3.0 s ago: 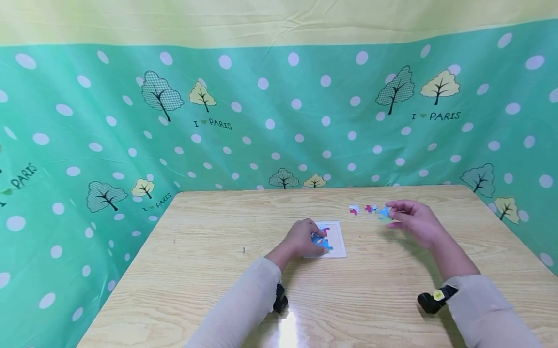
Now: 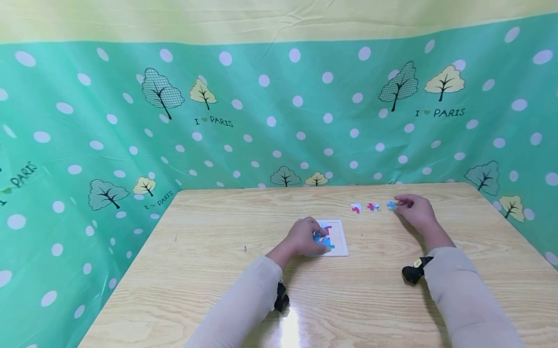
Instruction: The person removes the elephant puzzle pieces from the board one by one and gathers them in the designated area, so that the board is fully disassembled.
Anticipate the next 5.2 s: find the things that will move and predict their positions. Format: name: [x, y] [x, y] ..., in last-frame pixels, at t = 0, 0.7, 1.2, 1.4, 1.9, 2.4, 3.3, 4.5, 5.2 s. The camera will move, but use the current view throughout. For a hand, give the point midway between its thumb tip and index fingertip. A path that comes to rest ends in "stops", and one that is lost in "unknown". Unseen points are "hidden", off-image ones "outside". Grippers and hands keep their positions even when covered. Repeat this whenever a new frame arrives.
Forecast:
left hand: [325, 245] [325, 246] [326, 245] [325, 246] [326, 245] [326, 245] [326, 245] [319, 243] [316, 235]
right hand: [395, 205] [390, 199] [385, 199] [382, 200] [375, 203] [367, 208] [351, 220] [329, 229] [328, 230]

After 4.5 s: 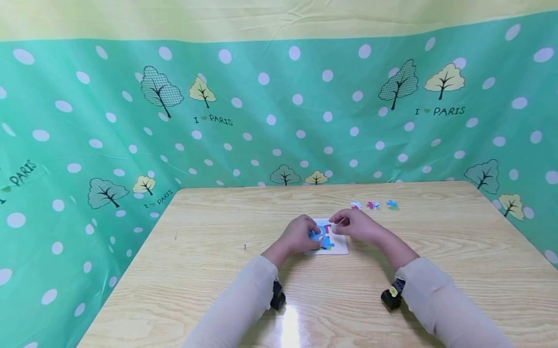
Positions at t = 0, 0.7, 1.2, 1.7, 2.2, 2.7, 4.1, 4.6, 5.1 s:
pale blue and pink edge puzzle piece: [324, 224] [323, 224] [323, 223] [323, 224] [322, 223] [323, 222] [337, 219] [348, 216] [355, 214]
right hand: [329, 228] [328, 229] [327, 229] [326, 229] [328, 227] [328, 225] [343, 219] [354, 217] [362, 216]

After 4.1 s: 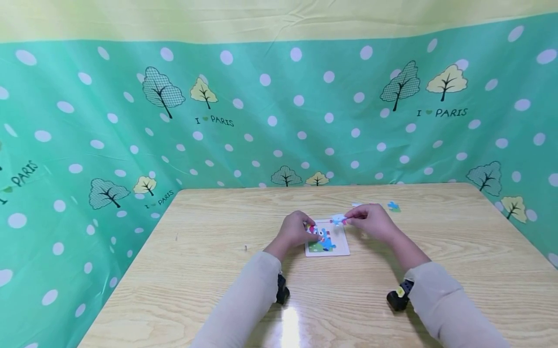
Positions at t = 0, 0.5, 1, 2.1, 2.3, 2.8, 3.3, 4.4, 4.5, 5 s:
pale blue and pink edge puzzle piece: [338, 220] [349, 217] [356, 215] [361, 221] stops
left hand: [315, 235] [315, 234] [316, 234] [316, 234] [316, 234] [316, 234] [316, 235] [318, 244] stops
right hand: [345, 221] [355, 219] [363, 217] [369, 223] [368, 222] [367, 218] [362, 217] [330, 234] [329, 237] [326, 239]

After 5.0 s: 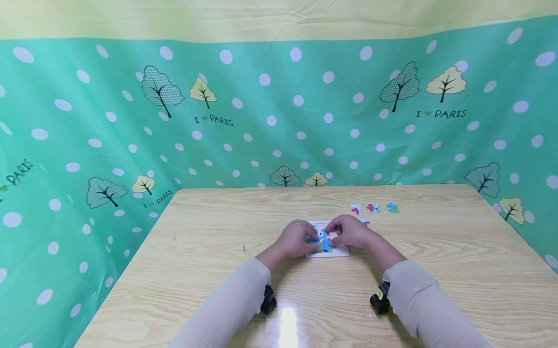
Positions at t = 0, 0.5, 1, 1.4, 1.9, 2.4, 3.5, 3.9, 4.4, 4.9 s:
blue puzzle piece with elephant eye: [323, 235] [324, 236] [324, 235] [325, 233] [329, 233] [338, 232] [358, 227] [370, 225] [382, 221] [385, 221]
right hand: [325, 239] [325, 240] [325, 238] [326, 233] [330, 231] [340, 231] [361, 226] [373, 223] [386, 219] [388, 219]

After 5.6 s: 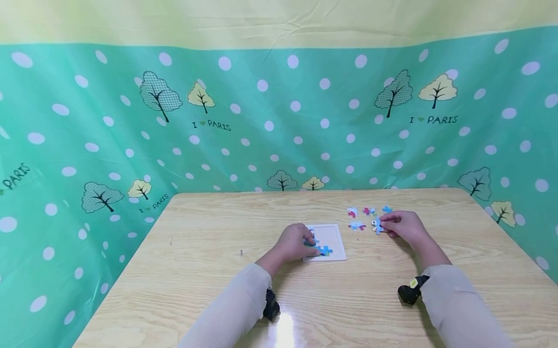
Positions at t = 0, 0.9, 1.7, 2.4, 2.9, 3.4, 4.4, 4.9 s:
right hand: [381, 224] [379, 221] [376, 218] [362, 223] [352, 229] [343, 234] [326, 250] [325, 253]

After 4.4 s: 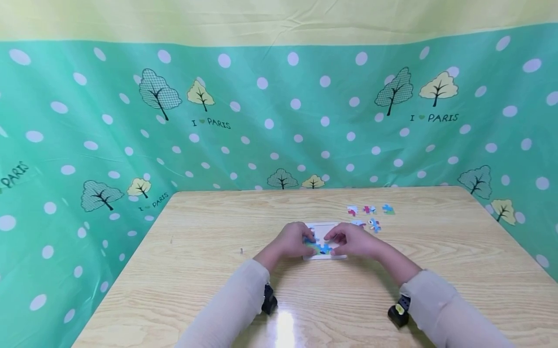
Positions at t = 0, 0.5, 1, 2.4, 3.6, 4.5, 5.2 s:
blue elephant body puzzle piece: [325, 249] [325, 249] [325, 250] [324, 248] [346, 236] [365, 233] [380, 229]
right hand: [326, 248] [325, 252] [325, 252] [326, 248] [350, 236] [369, 232] [385, 227]

